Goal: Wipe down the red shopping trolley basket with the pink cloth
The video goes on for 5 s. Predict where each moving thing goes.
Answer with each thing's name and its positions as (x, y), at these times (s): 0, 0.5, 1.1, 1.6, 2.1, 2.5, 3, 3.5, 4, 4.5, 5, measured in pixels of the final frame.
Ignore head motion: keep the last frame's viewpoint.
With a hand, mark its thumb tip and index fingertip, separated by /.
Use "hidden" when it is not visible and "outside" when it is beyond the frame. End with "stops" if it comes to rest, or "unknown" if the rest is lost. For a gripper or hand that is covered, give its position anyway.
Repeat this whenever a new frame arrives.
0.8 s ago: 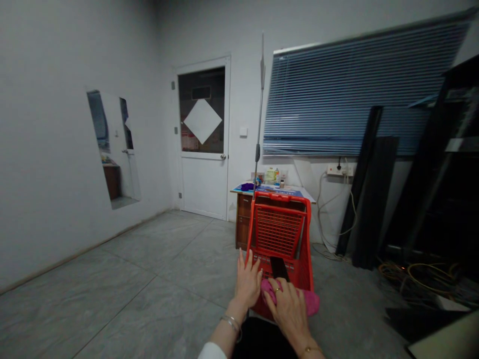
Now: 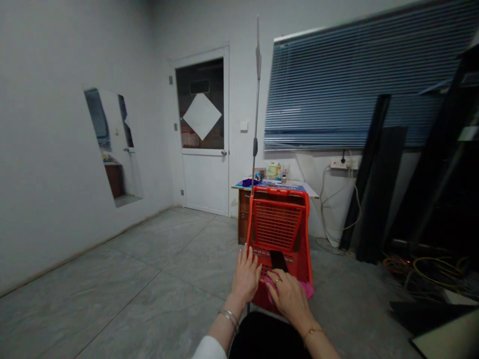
red shopping trolley: (278, 246) (278, 246) (278, 248) (279, 250) (285, 252) (297, 255) (300, 255) (295, 252) stops
pink cloth: (292, 286) (294, 285) (298, 289) (297, 294) (305, 293) (308, 294) (312, 293) (319, 292) (322, 293) (319, 292) (312, 289)
left hand: (258, 266)/(260, 258) (263, 269)/(266, 263) (265, 271)/(267, 264) (267, 276)/(267, 268) (279, 277)/(279, 269) (282, 275)/(283, 266) (287, 280)/(287, 269) (285, 276)/(286, 270) (283, 276)/(285, 270) (282, 274)/(284, 269) (286, 277)/(286, 266)
right hand: (269, 282)/(267, 274) (274, 282)/(272, 274) (292, 289)/(289, 277) (289, 293)/(290, 283) (300, 291)/(305, 282) (290, 286)/(291, 278) (290, 283)/(295, 273) (306, 288)/(307, 284) (310, 291)/(310, 286) (307, 290)/(307, 284) (296, 286)/(297, 280)

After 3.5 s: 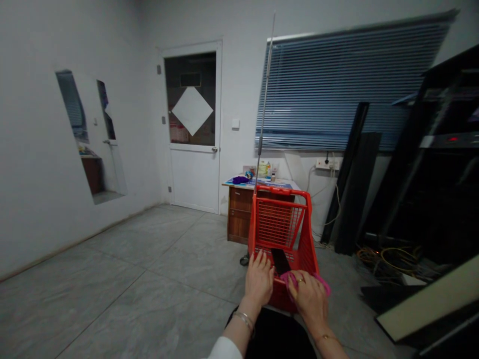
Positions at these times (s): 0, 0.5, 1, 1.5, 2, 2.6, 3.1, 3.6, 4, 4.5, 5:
right hand: (291, 277)/(292, 273) (294, 280)/(294, 275) (292, 279)/(292, 273) (282, 275)/(283, 270) (282, 274)/(283, 270) (292, 275)/(292, 273) (299, 280)/(299, 274) (291, 278)/(290, 271) (280, 271)/(280, 268) (294, 275)/(293, 272) (292, 278)/(291, 272)

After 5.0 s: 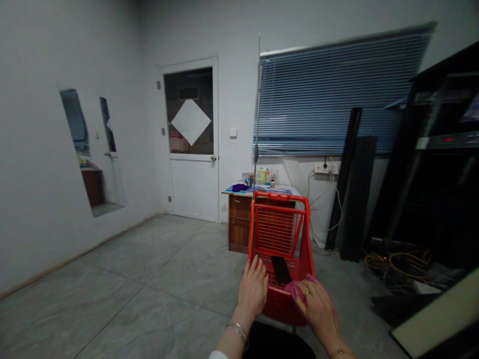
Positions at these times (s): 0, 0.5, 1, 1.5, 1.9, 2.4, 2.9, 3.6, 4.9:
right hand: (295, 291)/(294, 285) (279, 286)/(278, 280) (284, 285)/(284, 281) (296, 291)/(295, 284) (273, 284)/(272, 278) (287, 287)/(286, 281) (297, 294)/(296, 284) (296, 294)/(295, 284) (292, 292)/(289, 285)

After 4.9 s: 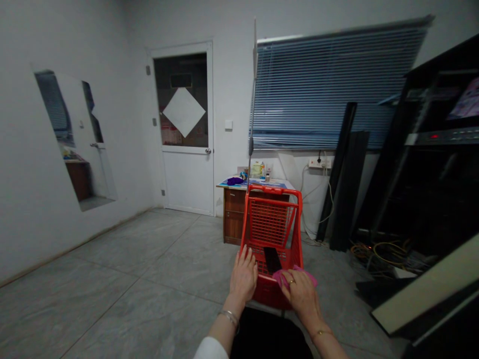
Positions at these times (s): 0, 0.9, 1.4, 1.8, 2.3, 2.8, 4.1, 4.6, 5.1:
red shopping trolley: (272, 244) (268, 244) (266, 241) (268, 241) (276, 246) (286, 251) (298, 259) stops
pink cloth: (293, 277) (264, 276) (269, 272) (258, 274) (240, 270) (264, 259) (278, 258) (284, 259) (300, 257)
left hand: (255, 265)/(257, 257) (242, 258)/(244, 253) (249, 261)/(252, 256) (239, 254)/(242, 249) (223, 249)/(228, 244) (243, 258)/(245, 252) (246, 255)/(246, 246) stops
right hand: (284, 280)/(281, 274) (255, 276)/(253, 274) (272, 262)/(270, 265) (253, 268)/(253, 271) (243, 265)/(241, 265) (257, 258)/(260, 254) (261, 257)/(263, 249) (265, 257)/(268, 252) (286, 256)/(286, 251)

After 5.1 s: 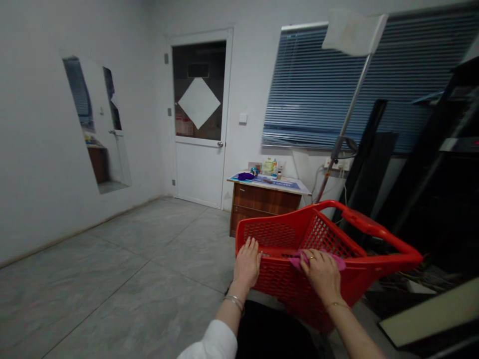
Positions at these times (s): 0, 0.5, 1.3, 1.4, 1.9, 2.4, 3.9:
pink cloth: (317, 260) (294, 259) (295, 260) (295, 258) (334, 261) (295, 261) (296, 261)
right hand: (302, 257)/(302, 252) (276, 257)/(278, 252) (276, 256)/(278, 252) (277, 257)/(278, 252) (312, 255)/(315, 252) (284, 257)/(284, 253) (275, 257)/(276, 252)

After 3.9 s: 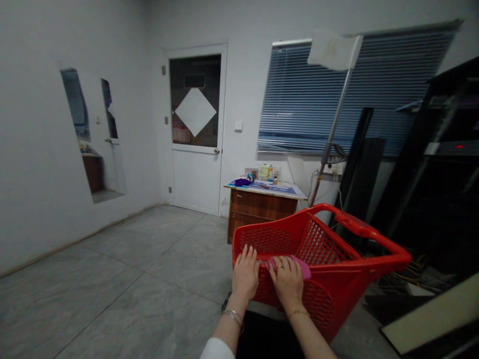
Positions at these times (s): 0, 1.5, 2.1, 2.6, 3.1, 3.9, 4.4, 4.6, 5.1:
pink cloth: (292, 266) (330, 265) (317, 265) (302, 266) (333, 264) (323, 264) (297, 265) (298, 264) (306, 265)
right hand: (271, 264)/(272, 258) (307, 261)/(309, 256) (301, 263)/(301, 257) (279, 263)/(285, 257) (309, 262)/(309, 257) (302, 264)/(303, 258) (279, 264)/(278, 259) (283, 264)/(281, 259) (287, 263)/(287, 260)

